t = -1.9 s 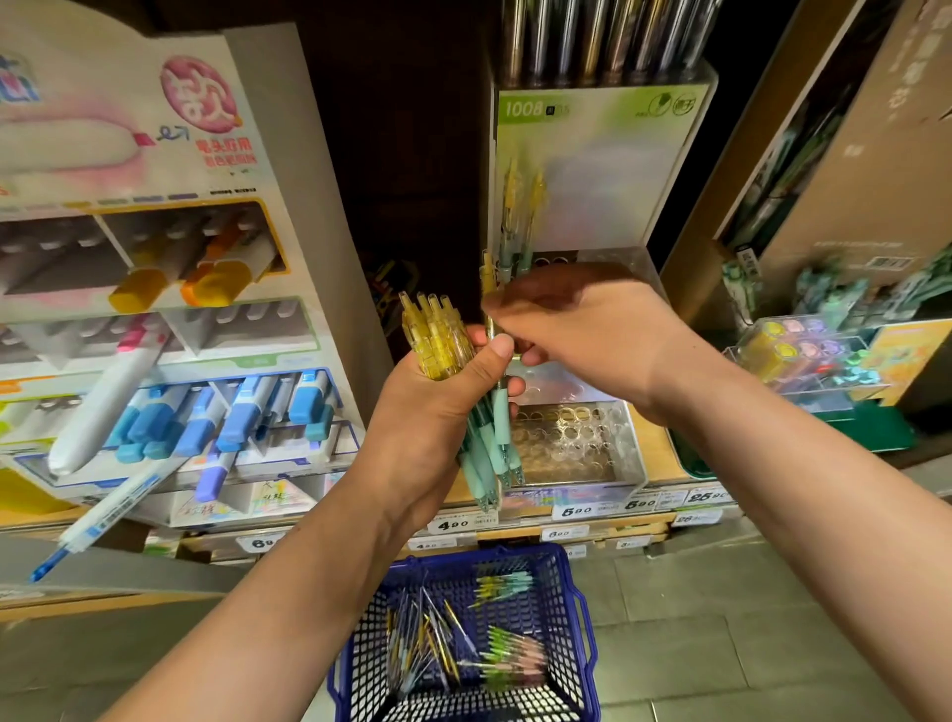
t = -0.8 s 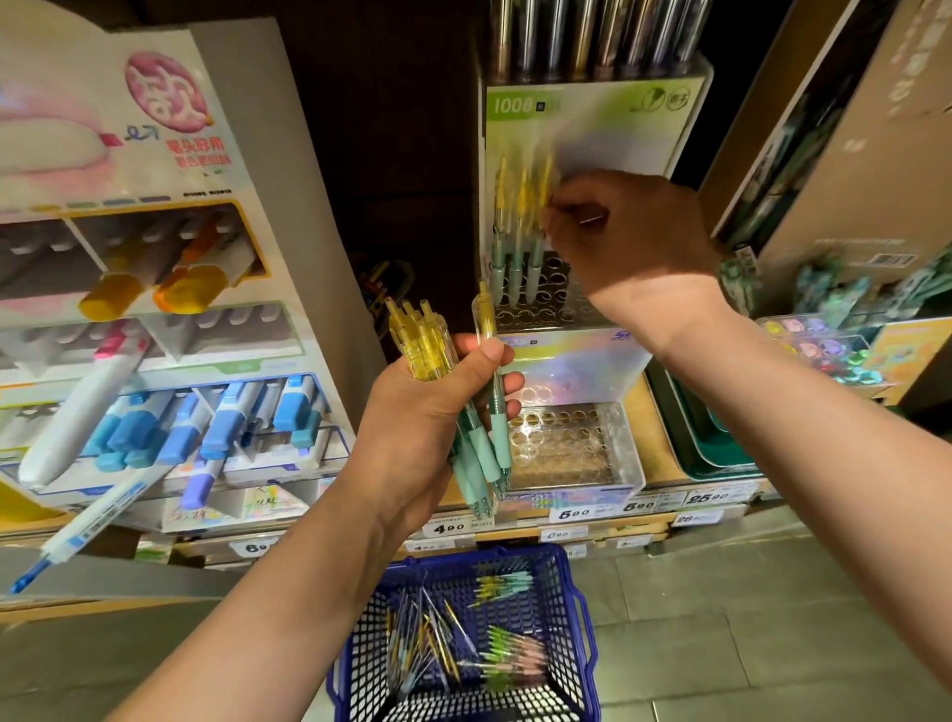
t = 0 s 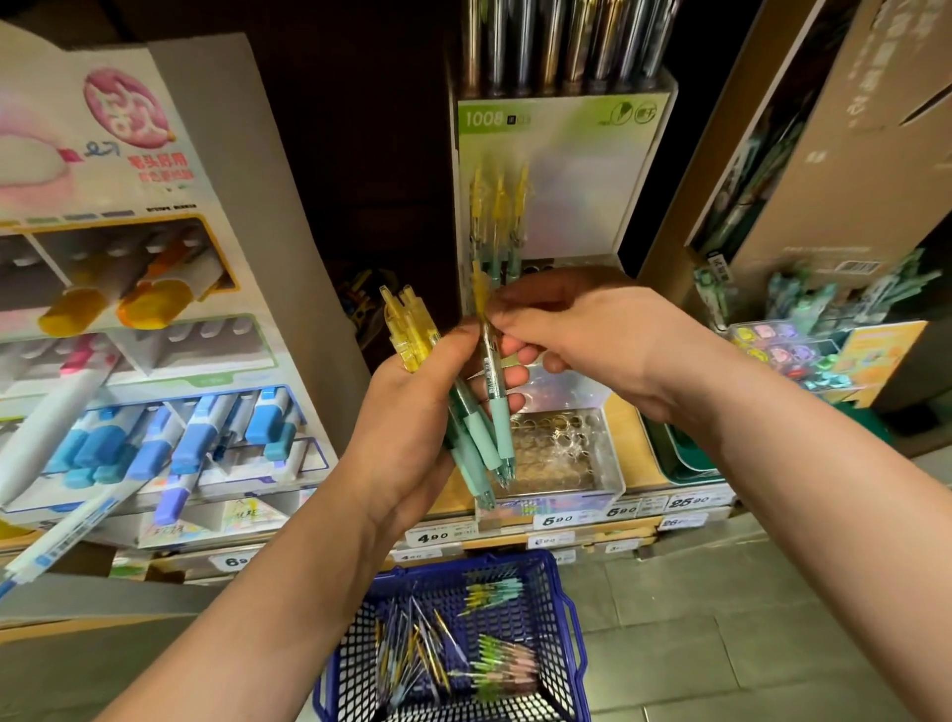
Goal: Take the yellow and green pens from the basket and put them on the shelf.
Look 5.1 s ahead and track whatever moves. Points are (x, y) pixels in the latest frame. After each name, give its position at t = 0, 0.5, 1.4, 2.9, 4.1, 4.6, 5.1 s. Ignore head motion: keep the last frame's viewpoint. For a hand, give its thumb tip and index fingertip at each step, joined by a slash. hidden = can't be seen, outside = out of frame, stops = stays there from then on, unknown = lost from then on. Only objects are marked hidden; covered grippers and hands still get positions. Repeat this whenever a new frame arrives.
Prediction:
bunch of yellow and green pens: (442, 390) (452, 405) (446, 410) (426, 413) (426, 431) (423, 421) (440, 410)
yellow and green pen: (494, 378) (596, 174) (534, 232) stops
yellow and green pen: hidden hidden (479, 374) (476, 255) stops
yellow and green pen: hidden hidden hidden (456, 391) (534, 201) (498, 256) (497, 255)
yellow and green pen: hidden hidden hidden hidden hidden (438, 427) (463, 421)
left hand: (475, 328)/(514, 339) (487, 363)/(514, 340) (491, 360)/(496, 351) (456, 345)/(481, 352) (456, 354)/(449, 393) (460, 362)/(468, 378) (483, 365)/(500, 385)
right hand: (488, 310)/(494, 342) (625, 142)/(607, 146) (480, 283)/(503, 312) (459, 244)/(496, 285) (558, 150)/(552, 150) (504, 229)/(511, 222) (460, 350)/(457, 352)

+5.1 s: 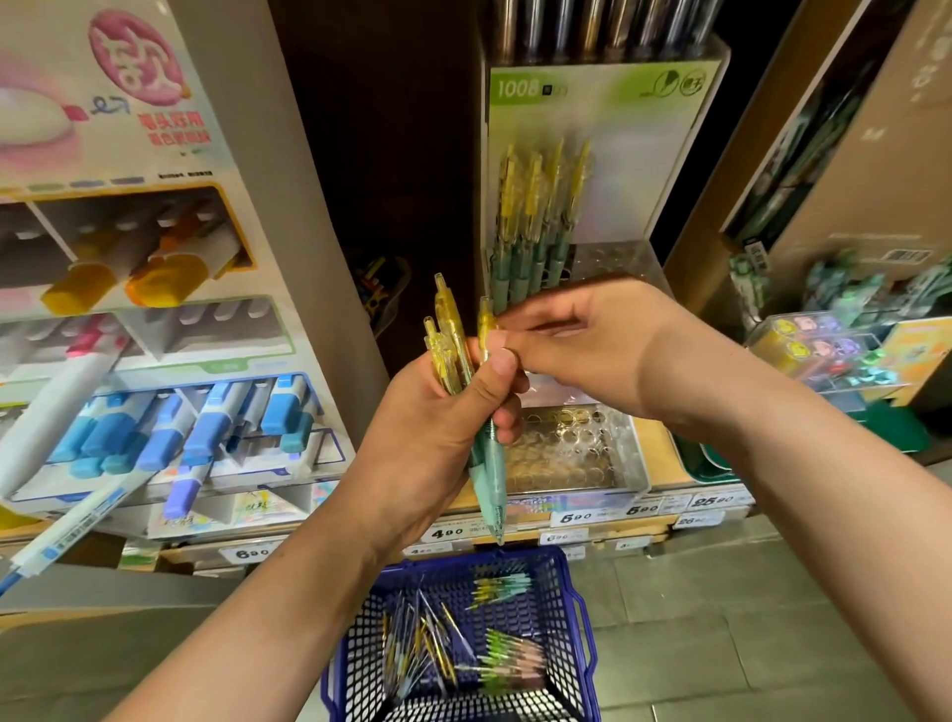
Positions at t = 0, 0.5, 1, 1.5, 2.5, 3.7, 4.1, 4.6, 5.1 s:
bunch of yellow and green pens: (466, 402) (446, 403) (442, 422) hidden hidden hidden hidden hidden hidden
yellow and green pen: (491, 414) (618, 177) (547, 241) (551, 238) (551, 238) hidden hidden hidden hidden
yellow and green pen: hidden hidden hidden (471, 384) (601, 181) (562, 249) (562, 249) hidden hidden
yellow and green pen: hidden hidden hidden (442, 458) (502, 415) (547, 242) (536, 186) (513, 249) (509, 252)
left hand: (512, 354)/(528, 376) (470, 336)/(510, 360) (460, 360)/(501, 360) (476, 367)/(496, 370) (506, 370)/(510, 354) (488, 356)/(498, 341) (479, 387)/(485, 372) (480, 394)/(484, 379) (470, 379)/(504, 376)
right hand: (486, 338)/(483, 340) (657, 133)/(651, 126) (562, 200)/(554, 203) (507, 296)/(524, 320) (621, 167)/(616, 162) (577, 204)/(577, 196) (549, 153)/(555, 149) (516, 230)/(518, 229) (522, 284)/(525, 271)

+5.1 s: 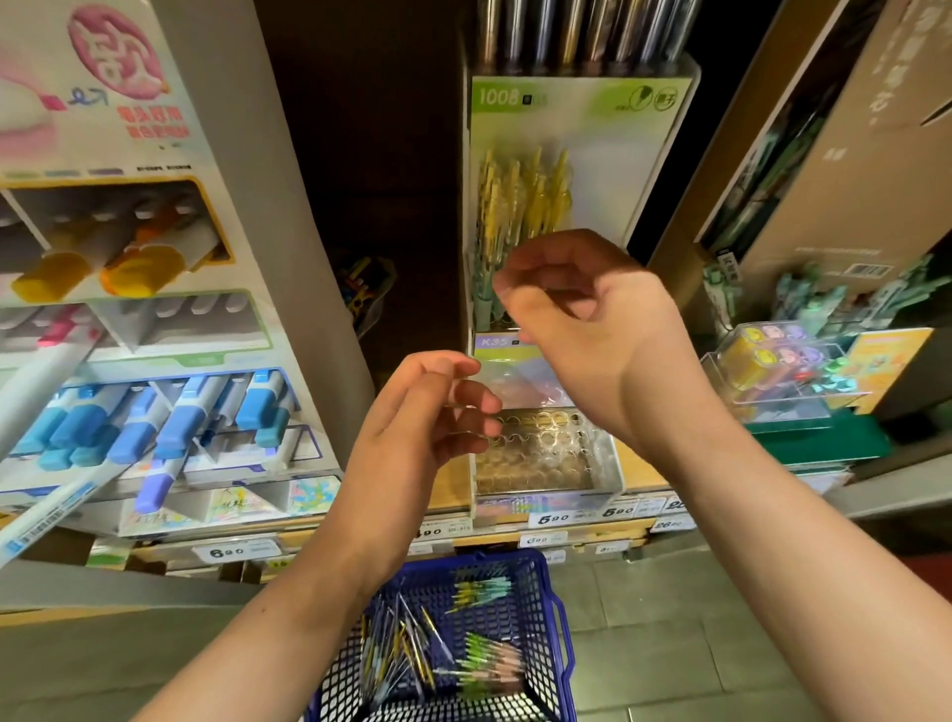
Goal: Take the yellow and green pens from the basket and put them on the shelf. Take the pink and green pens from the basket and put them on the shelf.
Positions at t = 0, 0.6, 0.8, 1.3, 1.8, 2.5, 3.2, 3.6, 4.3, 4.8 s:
yellow and green pen: hidden hidden hidden hidden hidden (464, 614) (393, 652) (398, 657) stops
left hand: (448, 377)/(483, 376) (390, 604)/(412, 588) (396, 644)/(407, 636) (424, 651)/(430, 649) (421, 613)/(430, 622) (411, 630)/(419, 629) (399, 633)/(403, 629) (399, 633)/(409, 632) stops
right hand: (500, 285)/(504, 272) (483, 596)/(477, 558) (480, 650)/(479, 627) (455, 664)/(461, 643) (479, 614)/(472, 600) (465, 611)/(461, 605) (489, 607)/(476, 596) (485, 603)/(473, 588) (490, 604)/(472, 590) (486, 610)/(472, 599)

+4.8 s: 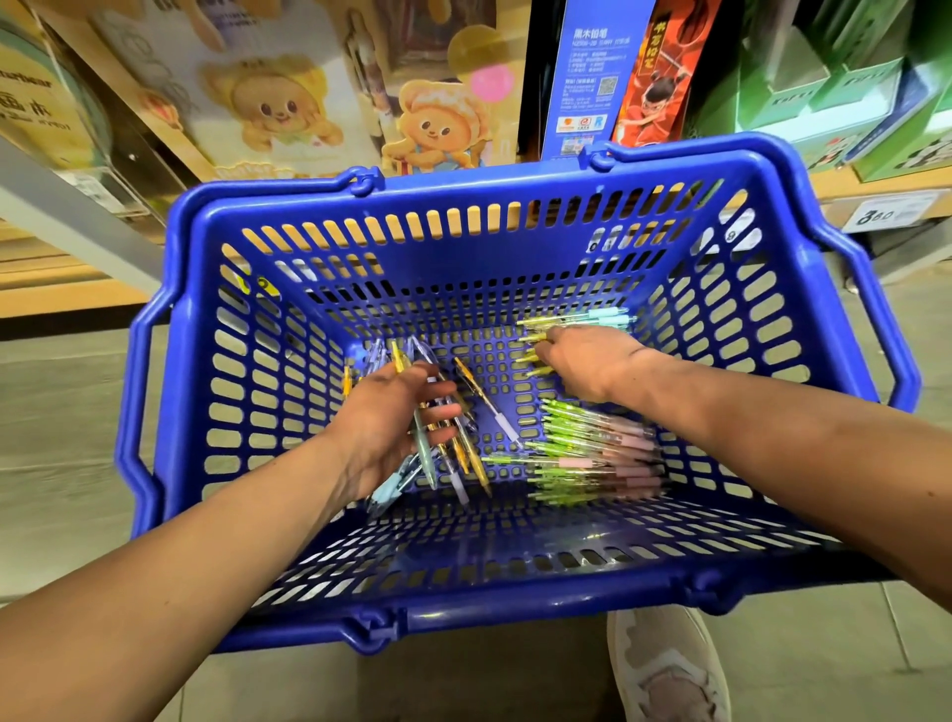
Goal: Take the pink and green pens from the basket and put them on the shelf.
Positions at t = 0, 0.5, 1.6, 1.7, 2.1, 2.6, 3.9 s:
second bunch of yellow and green pens: (576, 323) (576, 323) (389, 414) (390, 410) (382, 417) (382, 420) (370, 424)
yellow and green pen: (558, 365) (452, 389) hidden hidden hidden hidden hidden
yellow and green pen: hidden hidden (507, 353) (446, 395) hidden hidden hidden
left hand: (416, 370)/(436, 374) (417, 357)/(440, 365) (391, 368)/(415, 367) (391, 362)/(418, 362) (385, 363)/(408, 373) (403, 375)/(417, 389) (406, 380)/(410, 397)
right hand: (575, 363)/(547, 350) (439, 379)/(447, 385) (486, 355)/(486, 355) (428, 375)/(432, 369) (440, 363)/(447, 376) (564, 344)/(555, 348) (565, 352)/(533, 335)

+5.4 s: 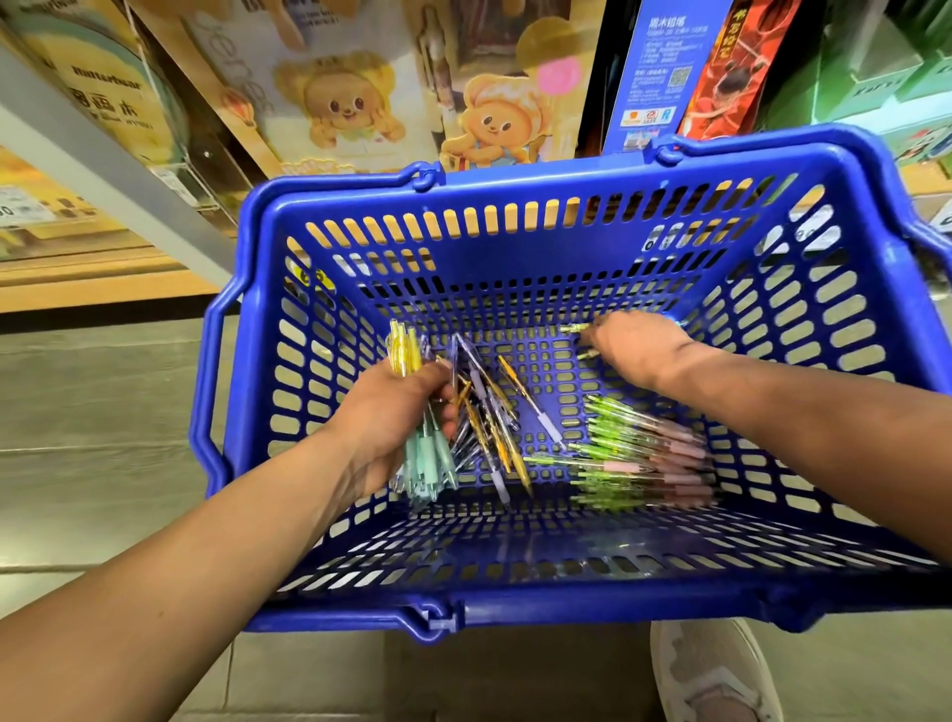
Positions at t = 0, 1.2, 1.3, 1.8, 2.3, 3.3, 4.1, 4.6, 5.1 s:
second bunch of yellow and green pens: (418, 411) (419, 403) (415, 405) (426, 390) (440, 445) hidden hidden hidden hidden
yellow and green pen: hidden (614, 333) (618, 334) (565, 368) (557, 371) hidden hidden hidden hidden
left hand: (448, 371)/(453, 386) (457, 368)/(453, 389) (455, 368)/(448, 391) (457, 348)/(467, 354) (475, 344)/(480, 359) unknown
right hand: (623, 337)/(586, 329) (571, 349)/(558, 330) (589, 351)/(574, 331) (525, 348)/(523, 340) (536, 302)/(526, 293) unknown

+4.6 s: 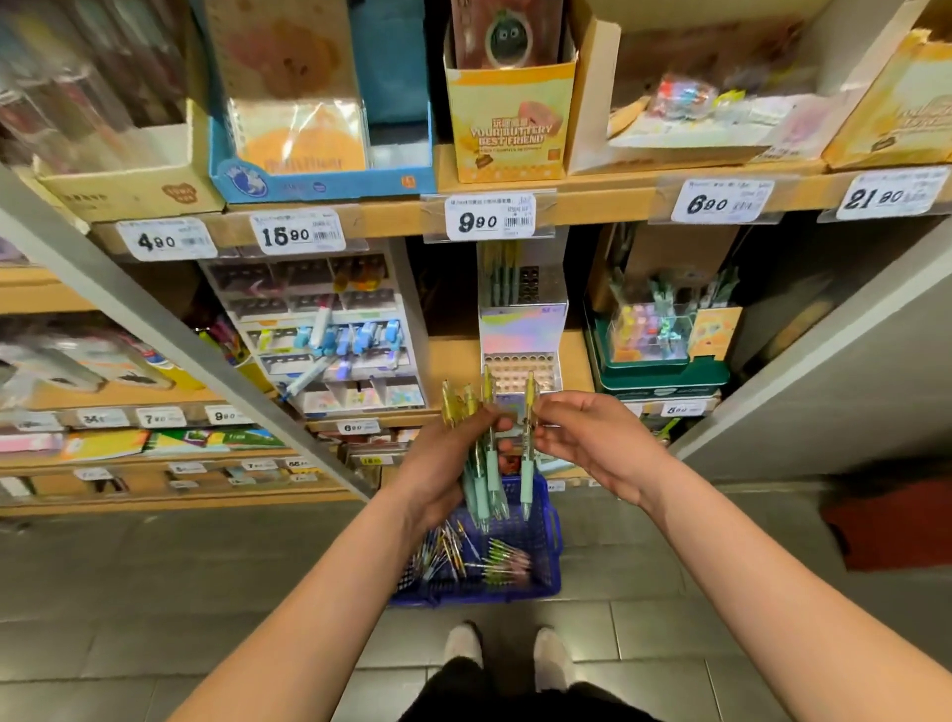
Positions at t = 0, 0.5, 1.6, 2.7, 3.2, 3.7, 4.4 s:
second bunch of yellow and green pens: (478, 451) (472, 402) (466, 385) (470, 373) (474, 369) stops
yellow and green pen: (528, 444) (511, 395) (505, 269) (508, 268) hidden hidden hidden
yellow and green pen: hidden hidden (478, 367) (485, 354) (522, 270) (509, 269) (508, 272)
left hand: (498, 408)/(509, 418) (490, 366)/(501, 381) (479, 350)/(487, 356) (487, 336)/(498, 346) (486, 337)/(491, 342) (483, 330)/(489, 339) (486, 331)/(498, 335)
right hand: (532, 407)/(526, 408) (520, 371)/(515, 369) (506, 239)/(508, 242) (484, 320)/(487, 330) (542, 250)/(538, 255) (524, 254)/(526, 267) (482, 323)/(481, 330)

